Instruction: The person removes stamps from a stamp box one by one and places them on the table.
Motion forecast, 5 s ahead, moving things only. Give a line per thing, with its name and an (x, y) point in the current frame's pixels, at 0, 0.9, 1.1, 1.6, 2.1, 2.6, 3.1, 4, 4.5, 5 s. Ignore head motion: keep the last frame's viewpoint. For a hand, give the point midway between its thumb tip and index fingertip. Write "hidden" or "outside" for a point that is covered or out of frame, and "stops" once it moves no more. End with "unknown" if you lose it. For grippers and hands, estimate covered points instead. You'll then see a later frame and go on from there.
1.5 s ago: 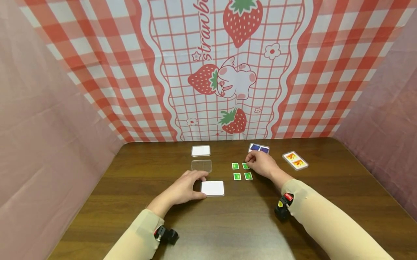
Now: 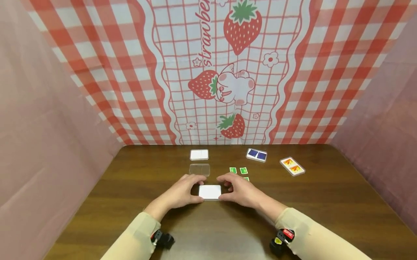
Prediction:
clear plastic lid: (199, 170) (199, 170) (199, 170) (199, 170) (199, 170) (200, 170) (201, 171) (203, 177) (208, 187) (210, 191)
left hand: (210, 188) (207, 184) (204, 180) (200, 170) (201, 169) (201, 168) (201, 169) (202, 174) (208, 182) (209, 186)

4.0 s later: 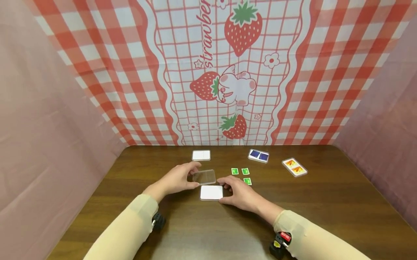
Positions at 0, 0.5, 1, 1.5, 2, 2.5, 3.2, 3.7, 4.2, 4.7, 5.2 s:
white stamp box base: (212, 193) (212, 193) (212, 193) (212, 193) (212, 192) (211, 192) (210, 190) (205, 184) (200, 175) (199, 171) (200, 169)
clear plastic lid: (205, 177) (210, 187) (211, 191) (211, 191) (212, 191) (211, 191) (210, 190) (205, 183) (200, 175) (199, 170) (200, 168)
left hand: (204, 174) (209, 183) (211, 186) (212, 189) (212, 191) (212, 192) (210, 190) (205, 183) (201, 175) (200, 171) (201, 169)
right hand: (222, 190) (222, 187) (221, 191) (222, 192) (221, 192) (222, 192) (221, 190) (223, 185) (232, 173) (249, 159) (260, 154)

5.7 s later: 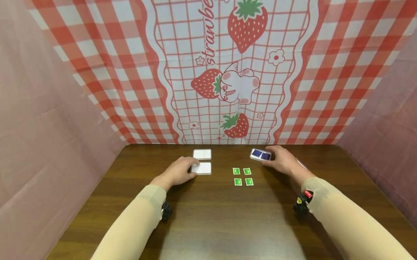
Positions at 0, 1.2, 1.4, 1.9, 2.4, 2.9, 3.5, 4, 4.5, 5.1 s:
white stamp box base: (261, 155) (261, 155) (261, 155) (260, 155) (261, 156) (261, 156) (259, 161) (247, 169) (229, 183) (220, 192)
clear plastic lid: (261, 155) (261, 154) (260, 154) (260, 154) (261, 156) (261, 155) (259, 160) (247, 168) (229, 183) (220, 191)
blue stamp: (266, 156) (265, 156) (265, 156) (265, 157) (265, 158) (267, 157) (264, 161) (253, 170) (235, 183) (226, 191)
blue stamp: (257, 153) (257, 153) (257, 153) (257, 153) (258, 154) (258, 154) (255, 158) (242, 167) (224, 181) (214, 190)
left hand: (202, 168) (207, 168) (209, 168) (212, 168) (212, 168) (213, 169) (217, 171) (221, 173) (220, 181) (218, 193)
right hand: (267, 154) (266, 154) (266, 154) (267, 155) (268, 158) (268, 157) (266, 160) (255, 169) (237, 182) (228, 191)

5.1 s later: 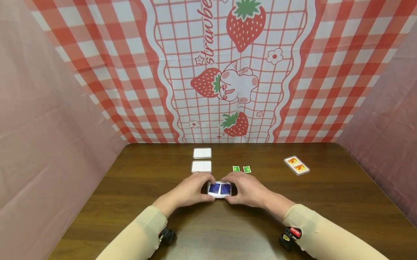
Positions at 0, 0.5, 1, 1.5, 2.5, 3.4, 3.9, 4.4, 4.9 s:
clear plastic lid: (220, 188) (218, 193) (218, 194) (218, 194) (206, 187) (185, 185) (184, 185) (178, 183) (178, 183)
left hand: (218, 190) (217, 194) (217, 195) (217, 195) (205, 187) (185, 185) (185, 185) (196, 182) (211, 187)

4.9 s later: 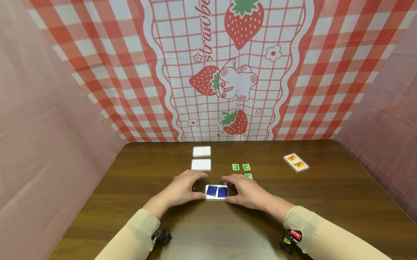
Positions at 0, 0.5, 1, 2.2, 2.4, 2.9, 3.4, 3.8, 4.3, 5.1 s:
blue stamp: (223, 192) (223, 192) (223, 192) (222, 191) (223, 192) (222, 192) (223, 192) (222, 193) (238, 179) (260, 164)
right hand: (226, 189) (226, 189) (226, 189) (228, 191) (228, 191) (229, 190) (229, 190) (230, 187) (245, 174) (265, 159)

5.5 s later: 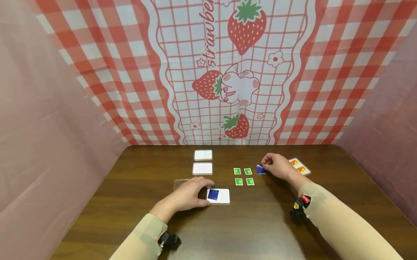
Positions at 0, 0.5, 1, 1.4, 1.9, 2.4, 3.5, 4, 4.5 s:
right hand: (265, 164) (266, 164) (264, 161) (249, 167) (233, 179) (223, 187) stops

